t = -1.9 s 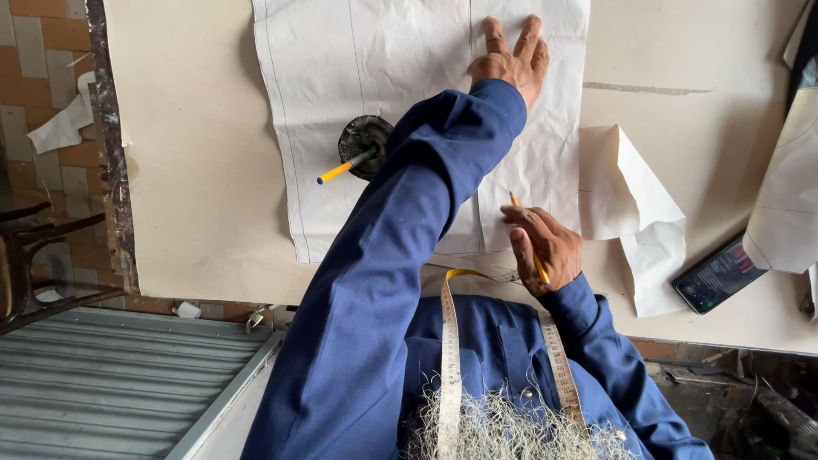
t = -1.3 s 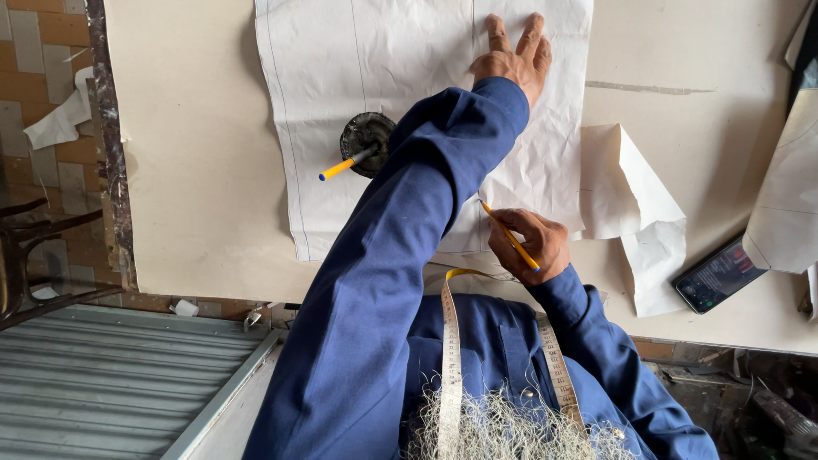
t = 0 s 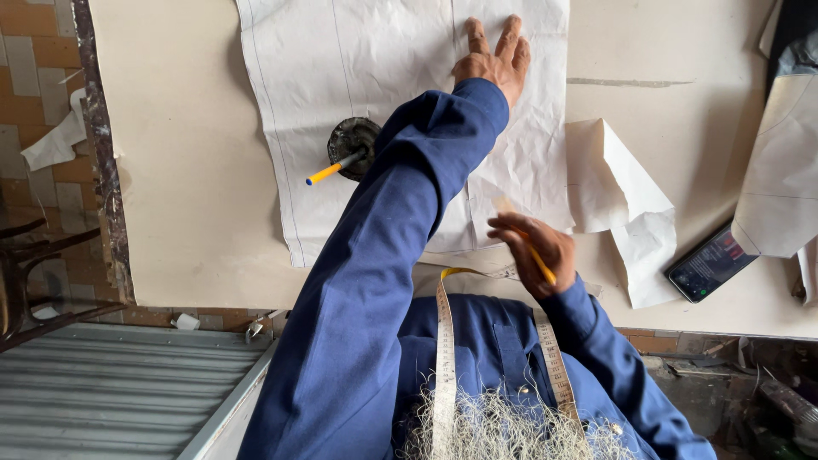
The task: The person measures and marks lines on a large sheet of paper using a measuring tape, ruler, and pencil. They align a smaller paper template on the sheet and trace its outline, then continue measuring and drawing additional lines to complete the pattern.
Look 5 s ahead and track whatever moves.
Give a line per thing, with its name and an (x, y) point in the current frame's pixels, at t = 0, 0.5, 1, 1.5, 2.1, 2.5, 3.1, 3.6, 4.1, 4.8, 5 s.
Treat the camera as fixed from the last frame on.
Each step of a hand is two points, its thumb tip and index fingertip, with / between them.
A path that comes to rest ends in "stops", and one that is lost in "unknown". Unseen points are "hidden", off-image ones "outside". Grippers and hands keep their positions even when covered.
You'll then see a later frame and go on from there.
yellow ballpoint pen: (532, 249) (563, 273) (558, 238) (552, 200) (569, 215) (574, 214) (573, 214) (576, 218) (577, 216) (552, 234) (515, 228)
long cardboard strip ruler: hidden (464, 260) (469, 238) (475, 212) (507, 206) (507, 205) (512, 199) (511, 201) (510, 201) (519, 194) (521, 192)
left hand: (470, 87)/(523, 30) (470, 142)/(521, 27) (466, 142)/(521, 25) (474, 153)/(526, 32) (477, 129)/(540, 47) (483, 214)/(482, 201) (466, 212)/(465, 198) (466, 213)/(466, 199) (465, 207)/(463, 212) (507, 176)/(541, 193) (510, 179)/(539, 193)
right hand: (505, 232)/(502, 220) (540, 286)/(545, 269) (762, 349)/(744, 328) (548, 209)/(540, 197) (543, 209)/(552, 201) (546, 206)/(558, 202) (542, 207)/(556, 201) (543, 209)/(559, 204) (542, 211)/(560, 206) (529, 225)/(531, 213) (497, 224)/(502, 217)

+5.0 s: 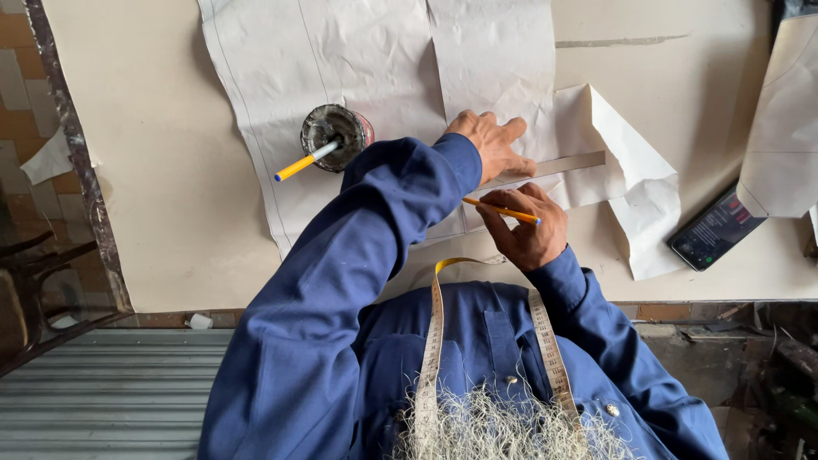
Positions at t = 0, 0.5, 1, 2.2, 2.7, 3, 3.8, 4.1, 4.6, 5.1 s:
yellow ballpoint pen: (501, 211) (574, 195) (562, 169) (578, 260) (590, 287) (602, 298) (609, 298) (652, 292) (645, 282) (641, 273)
long cardboard strip ruler: (509, 174) (504, 178) (514, 178) (547, 181) (546, 206) (547, 228) (562, 221) (635, 182) (618, 171) (590, 182)
left hand: (496, 161)/(527, 173) (489, 159)/(533, 170) (473, 188)/(541, 161) (507, 203)/(547, 144) (504, 206)/(543, 138) (505, 202)/(540, 136) (500, 193)/(524, 144) (504, 195)/(522, 147) stops
right hand: (483, 208)/(487, 201) (548, 186)/(554, 181) (566, 175)/(565, 157) (558, 260)/(557, 240) (575, 292)/(570, 271) (585, 301)/(579, 281) (590, 300)/(588, 277) (629, 280)/(640, 258) (621, 271)/(627, 249) (609, 268)/(607, 245)

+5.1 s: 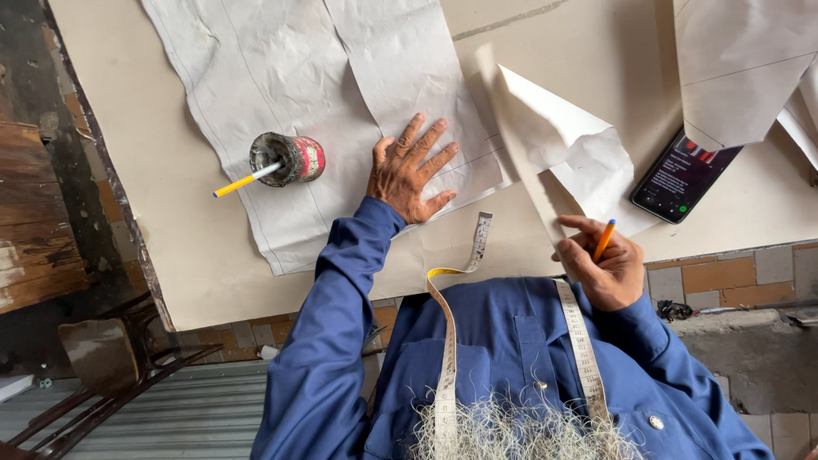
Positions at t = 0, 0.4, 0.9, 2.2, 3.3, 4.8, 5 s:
yellow ballpoint pen: (602, 243) (564, 255) (541, 256) (509, 186) outside (499, 164) (461, 241)
long cardboard strip ruler: (524, 160) (491, 177) (485, 181) (482, 183) outside outside outside
left hand: (452, 193)/(454, 146) (445, 191)/(454, 140) (484, 185)/(461, 126) (484, 189)/(456, 128) (356, 190)/(346, 161) (375, 196)/(365, 161) (392, 201)/(397, 181)
right hand: (564, 242)/(562, 220) (534, 260)/(531, 239) (521, 260)/(519, 238) (492, 180)/(500, 182) outside (491, 160)/(517, 160) (450, 257)/(480, 249)

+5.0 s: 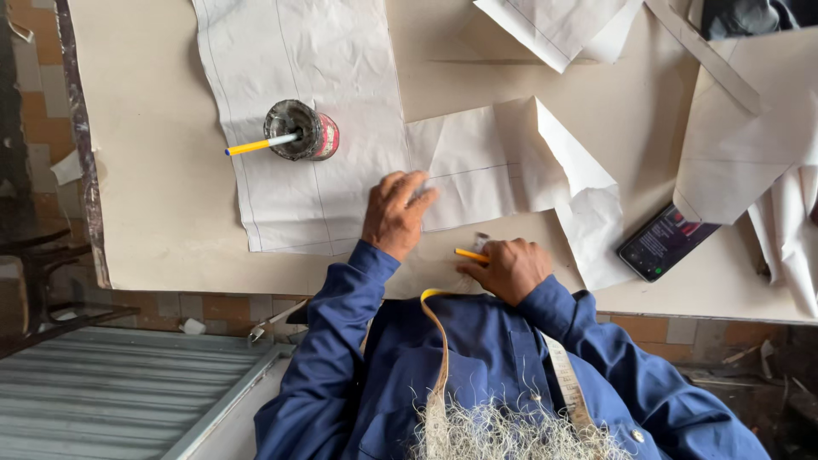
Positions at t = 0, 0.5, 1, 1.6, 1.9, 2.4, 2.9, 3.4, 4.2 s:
yellow ballpoint pen: (477, 257) (501, 257) (530, 258) (576, 232) (555, 232) (547, 242) (546, 244) (547, 243) (561, 160)
measuring tape: (431, 314) (462, 317) (514, 311) (572, 293) (551, 298) (548, 305) (546, 308) (547, 307) (542, 294)
left hand: (422, 204)/(435, 186) (485, 262)/(485, 241) (496, 240)/(491, 230) (526, 180)/(528, 164) (502, 192)/(513, 175) (495, 209)/(514, 190) (495, 210)/(514, 186) (494, 211)/(518, 190) (488, 210)/(518, 190)
right hand: (464, 271)/(492, 268) (487, 271)/(510, 263) (518, 272)/(517, 260) (550, 238)/(551, 230) (529, 244)/(537, 242) (529, 247)/(530, 235) (528, 247)/(527, 234) (531, 246)/(529, 232) (530, 156)/(533, 159)

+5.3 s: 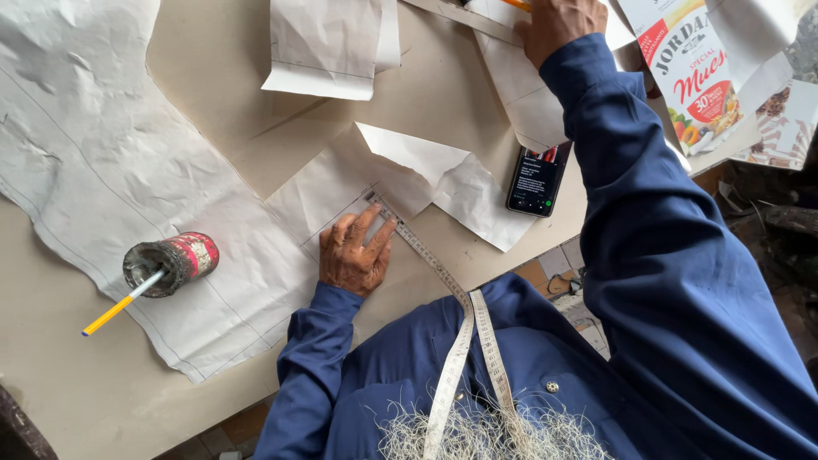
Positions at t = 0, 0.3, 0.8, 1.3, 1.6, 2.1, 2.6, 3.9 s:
yellow ballpoint pen: (519, 5) (512, 13) (443, 95) (374, 176) (378, 153) (382, 151) stops
long cardboard strip ruler: (467, 18) (460, 20) (380, 126) (282, 255) (267, 249) (262, 245) (263, 246) (278, 237)
left hand: (384, 241)/(392, 220) (408, 264)/(426, 244) (303, 271)/(309, 266) (315, 262)/(302, 246) (291, 262)/(281, 251) (288, 255)/(275, 244) (289, 255)/(277, 246) (292, 255)/(283, 251)
right hand: (516, 26)/(531, 1) (506, 47)/(527, 29) (561, 105)/(556, 102) (378, 188)/(374, 175) (374, 177)/(383, 159) stops

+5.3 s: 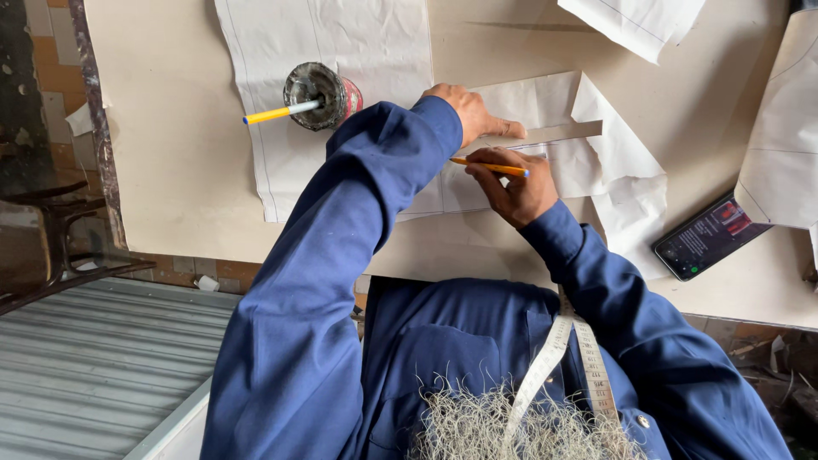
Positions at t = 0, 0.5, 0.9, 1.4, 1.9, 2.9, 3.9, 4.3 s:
yellow ballpoint pen: (491, 166) (586, 142) (594, 168) (581, 246) (706, 148) (700, 181) stops
long cardboard strip ruler: (505, 138) (505, 136) (469, 154) (568, 232) (724, 72) (685, 125) stops
narrow white paper template: (631, 19) (631, 19) (631, 19) (631, 19) (631, 19) (716, 69) (574, 89) (565, 105)
left hand: (504, 139)/(499, 125) (480, 120)/(515, 128) (445, 160)/(488, 141) (550, 230)/(565, 223) (519, 204)/(521, 187) (539, 174)/(509, 129) (485, 193)/(481, 160) (481, 199)/(477, 170)
right hand: (473, 170)/(475, 160) (551, 139)/(557, 134) (581, 156)/(585, 144) (584, 248)/(588, 222) (663, 160)/(736, 125) (614, 178)/(607, 153) (778, 239)/(779, 232) (815, 233)/outside

